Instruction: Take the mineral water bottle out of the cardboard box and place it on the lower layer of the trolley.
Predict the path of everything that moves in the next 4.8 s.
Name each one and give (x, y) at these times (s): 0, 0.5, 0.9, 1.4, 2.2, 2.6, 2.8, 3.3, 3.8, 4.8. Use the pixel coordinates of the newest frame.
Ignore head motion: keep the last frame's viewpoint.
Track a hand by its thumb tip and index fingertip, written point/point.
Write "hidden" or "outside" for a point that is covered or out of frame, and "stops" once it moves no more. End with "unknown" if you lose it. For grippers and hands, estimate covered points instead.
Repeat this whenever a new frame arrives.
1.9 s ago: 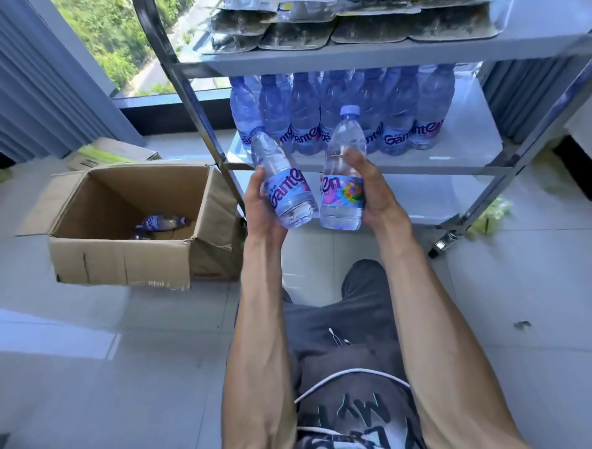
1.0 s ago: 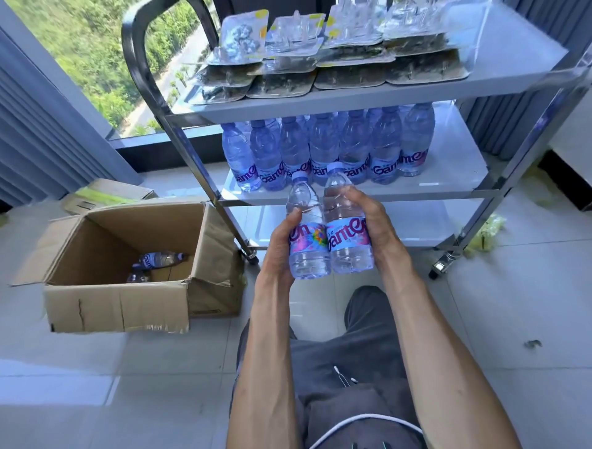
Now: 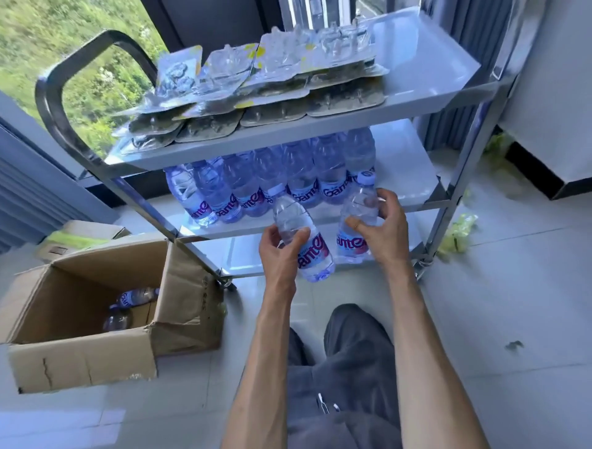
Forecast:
Ganten water bottle: (304, 239) (308, 197) (317, 177) (326, 182) (324, 177) (324, 177) (324, 177) (322, 176) (326, 179) (353, 177)
Ganten water bottle: (357, 218) (361, 174) (360, 169) stops
left hand: (306, 232)/(292, 227) (325, 202)/(299, 195) (335, 187)/(310, 175) (348, 195)/(324, 188) (343, 189)/(316, 185) (343, 189)/(318, 184) (343, 190)/(318, 186) (342, 189)/(317, 185) (346, 193)/(320, 186) (364, 218)/(338, 203)
right hand: (346, 220)/(368, 195) (349, 177)/(372, 149) (350, 193)/(368, 169) (354, 194)/(365, 170) (360, 184)/(371, 159) (361, 181)/(371, 156) (356, 182)/(372, 156) (380, 147)/(357, 155) (385, 162)/(371, 172) (344, 173)/(364, 169)

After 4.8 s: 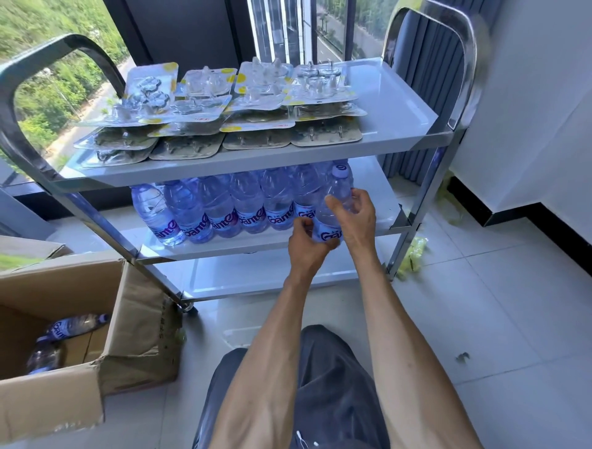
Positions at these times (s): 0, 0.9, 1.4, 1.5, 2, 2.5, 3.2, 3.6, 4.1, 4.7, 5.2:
Ganten water bottle: (333, 204) (367, 183) (363, 178) (363, 177) stops
Ganten water bottle: (44, 357) (44, 357) (44, 357) (44, 357) (44, 357) (44, 357) (44, 357) (44, 357) (44, 357) (43, 357) (89, 340)
left hand: (340, 241)/(315, 227) (329, 219)/(323, 221) (327, 221)/(324, 223) (324, 218)/(322, 223) (291, 226)/(286, 223) (277, 243)/(272, 235) (132, 301)/(131, 293) (64, 323)/(58, 324) (64, 339)/(40, 353) (56, 368)/(31, 378) (101, 332)/(102, 336)
right hand: (324, 199)/(341, 196) (355, 195)/(370, 179) (352, 197)/(364, 190) (353, 195)/(362, 189) (361, 195)/(365, 188) (347, 232)/(347, 228) (183, 299)/(177, 301) (98, 289)/(88, 293) (100, 324)/(105, 319) (107, 322)/(110, 315) (88, 306)/(87, 304)

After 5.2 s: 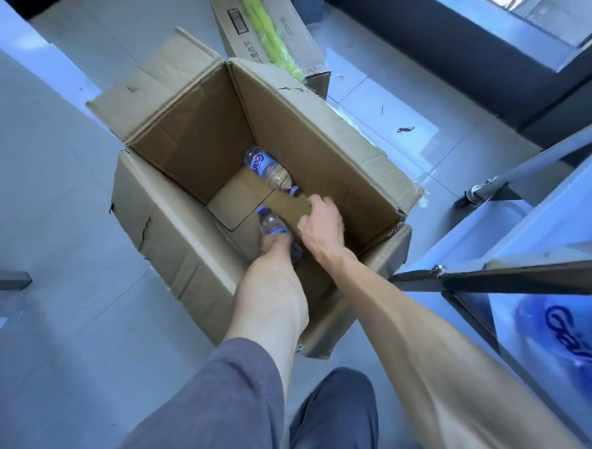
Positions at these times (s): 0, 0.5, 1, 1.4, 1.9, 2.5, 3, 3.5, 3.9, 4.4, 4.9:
Ganten water bottle: (277, 231) (288, 231) outside outside outside hidden hidden hidden hidden hidden hidden
left hand: (290, 234)/(289, 239) (321, 249)/(298, 247) outside outside outside outside outside outside outside outside outside
right hand: (309, 217)/(309, 206) (380, 295)/(366, 264) outside unknown

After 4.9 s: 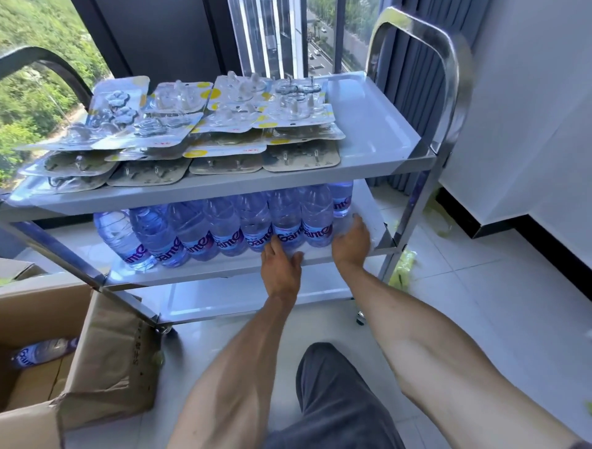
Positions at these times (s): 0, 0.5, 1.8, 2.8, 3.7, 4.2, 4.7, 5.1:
Ganten water bottle: (43, 352) (43, 352) (43, 352) (43, 352) (35, 352) (96, 354) (45, 360) (39, 339)
left hand: (297, 255)/(277, 238) (227, 276)/(226, 272) outside (25, 375)/(14, 379) (44, 397)/(31, 382) (49, 378)/(33, 377) (25, 355)/(23, 364) (20, 348)/(34, 356)
right hand: (341, 233)/(353, 218) (292, 272)/(291, 264) (34, 340)/(41, 335) (49, 343)/(54, 335) (44, 348)/(47, 340) (94, 360)/(103, 352) (37, 351)/(38, 348) (15, 329)/(33, 315)

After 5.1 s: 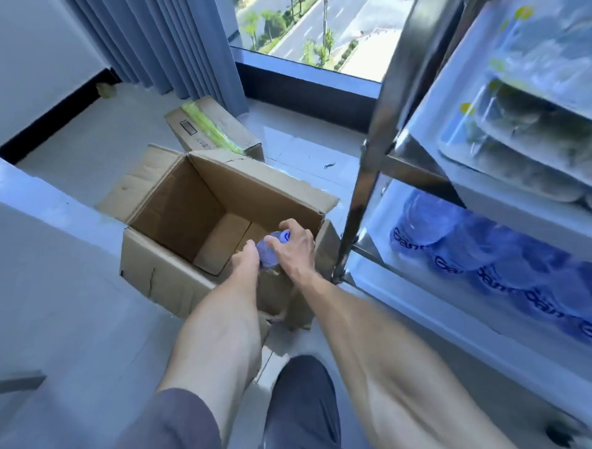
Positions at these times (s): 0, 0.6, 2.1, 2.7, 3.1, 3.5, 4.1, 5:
Ganten water bottle: (272, 249) (365, 326) outside outside outside outside outside outside
left hand: (255, 245)/(258, 254) (316, 317)/(338, 325) outside outside outside outside outside outside
right hand: (268, 238)/(279, 228) (404, 279)/(411, 276) outside outside outside outside outside outside

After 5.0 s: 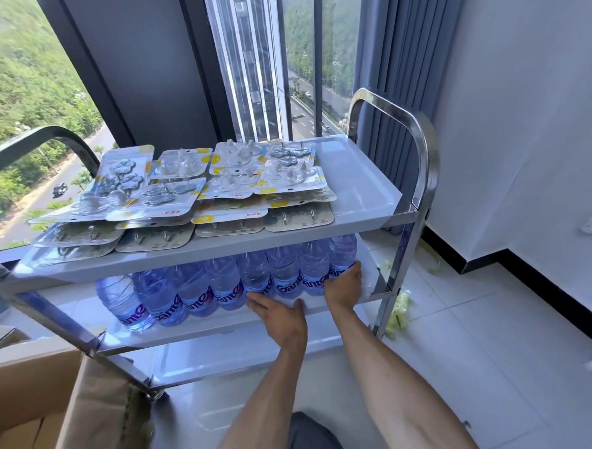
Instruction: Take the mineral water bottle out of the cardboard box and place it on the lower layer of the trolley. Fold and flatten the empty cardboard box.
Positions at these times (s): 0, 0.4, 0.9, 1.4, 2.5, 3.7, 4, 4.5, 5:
left hand: (298, 298)/(248, 295) (285, 305)/(245, 292) (183, 367)/(169, 353) (4, 414)/outside outside outside unknown
right hand: (330, 278)/(354, 263) (334, 280)/(358, 260) (224, 357)/(222, 348) (58, 397)/(43, 400) (59, 404)/(59, 403) outside outside outside outside

